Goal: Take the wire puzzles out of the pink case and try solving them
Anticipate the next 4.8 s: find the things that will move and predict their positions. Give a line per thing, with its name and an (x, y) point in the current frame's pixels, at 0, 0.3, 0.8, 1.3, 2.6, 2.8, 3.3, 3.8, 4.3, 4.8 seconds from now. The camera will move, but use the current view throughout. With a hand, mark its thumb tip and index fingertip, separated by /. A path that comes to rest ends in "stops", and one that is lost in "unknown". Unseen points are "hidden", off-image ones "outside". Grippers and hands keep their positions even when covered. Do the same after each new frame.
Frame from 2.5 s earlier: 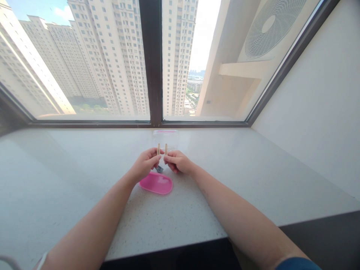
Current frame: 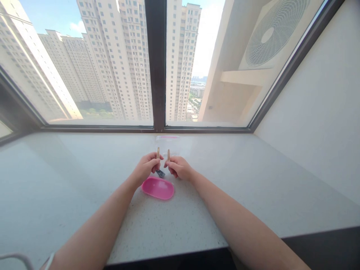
wooden clothespin: (169, 155) (167, 157) (167, 157) (167, 159) (168, 160) (169, 159) (164, 161) (164, 163) hidden hidden
right hand: (167, 164)/(165, 168) (166, 166)/(166, 170) (164, 166)/(165, 171) (163, 167)/(164, 171) (165, 169)/(171, 174) (167, 167)/(170, 172) (162, 170)/(161, 174) stops

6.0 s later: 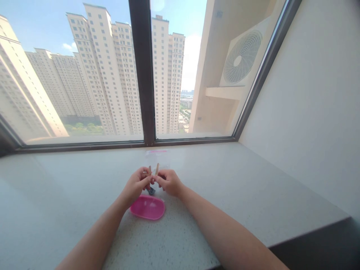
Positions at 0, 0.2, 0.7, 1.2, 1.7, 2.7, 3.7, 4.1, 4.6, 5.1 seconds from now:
left hand: (155, 176)/(152, 175) (154, 176)/(151, 176) (152, 172)/(150, 175) (152, 171)/(151, 174) (151, 171)/(151, 173) (150, 171)/(151, 172) (150, 171)/(151, 167) stops

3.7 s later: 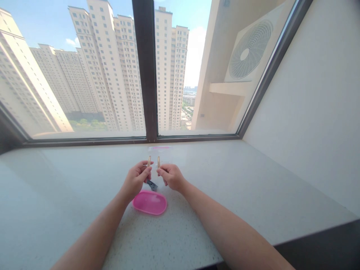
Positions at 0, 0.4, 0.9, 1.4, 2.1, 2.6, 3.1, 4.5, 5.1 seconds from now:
right hand: (158, 171)/(159, 177) (158, 171)/(159, 177) (158, 171)/(159, 177) (158, 171)/(159, 177) (159, 167)/(160, 175) (163, 164)/(163, 171) stops

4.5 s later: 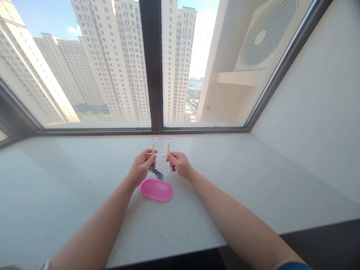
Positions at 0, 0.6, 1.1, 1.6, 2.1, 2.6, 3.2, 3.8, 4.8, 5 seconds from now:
wooden clothespin: (168, 149) (168, 150) (166, 152) (164, 155) (165, 156) (165, 156) (165, 156) (165, 155) stops
right hand: (168, 155)/(167, 162) (167, 156)/(167, 163) (166, 158)/(166, 164) (163, 163)/(164, 168) stops

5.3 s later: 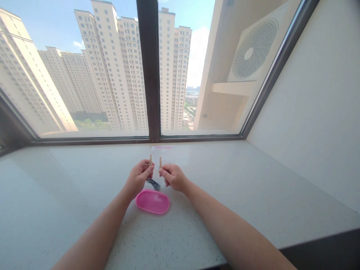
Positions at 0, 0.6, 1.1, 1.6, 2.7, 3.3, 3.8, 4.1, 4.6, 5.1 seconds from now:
wooden clothespin: (151, 160) (151, 161) (157, 163) (159, 167) (170, 154) hidden hidden hidden hidden hidden
wooden clothespin: (160, 163) (160, 163) (159, 164) (160, 168) (169, 157) hidden hidden hidden hidden hidden
black snap hair clip: (154, 183) (154, 183) (154, 183) (154, 183) (154, 183) (154, 183) (154, 183) (155, 181) (155, 173) (155, 170)
black snap hair clip: (156, 185) (156, 185) (156, 185) (156, 185) (156, 185) (156, 185) (156, 185) (157, 183) (157, 174) (158, 172)
left hand: (154, 166)/(154, 166) (155, 167)/(154, 166) (159, 168)/(159, 169) (159, 171)/(160, 173) (154, 167)/(153, 164) (147, 168)/(146, 169) (151, 179)/(149, 180) (153, 176)/(151, 179) (155, 169)/(155, 170) (153, 170)/(156, 167)
right hand: (160, 172)/(161, 178) (160, 172)/(160, 178) (159, 173)/(157, 179) (156, 177)/(157, 174) (174, 156)/(174, 156) (171, 160)/(170, 159) (157, 189)/(157, 183) (157, 188)/(158, 181) (157, 175)/(157, 175) (160, 170)/(158, 169)

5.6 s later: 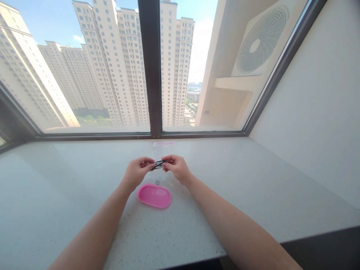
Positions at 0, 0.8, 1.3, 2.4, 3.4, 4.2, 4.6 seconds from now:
black snap hair clip: (158, 163) (154, 156) (154, 156) (156, 161) (153, 161) stops
black snap hair clip: (159, 167) (157, 169) (164, 159) (160, 168) stops
right hand: (162, 165)/(162, 160) (159, 172)/(159, 168) (161, 166)/(164, 164) (159, 174)/(162, 172) (158, 174)/(159, 168) (159, 175)/(158, 165) (160, 173)/(159, 160)

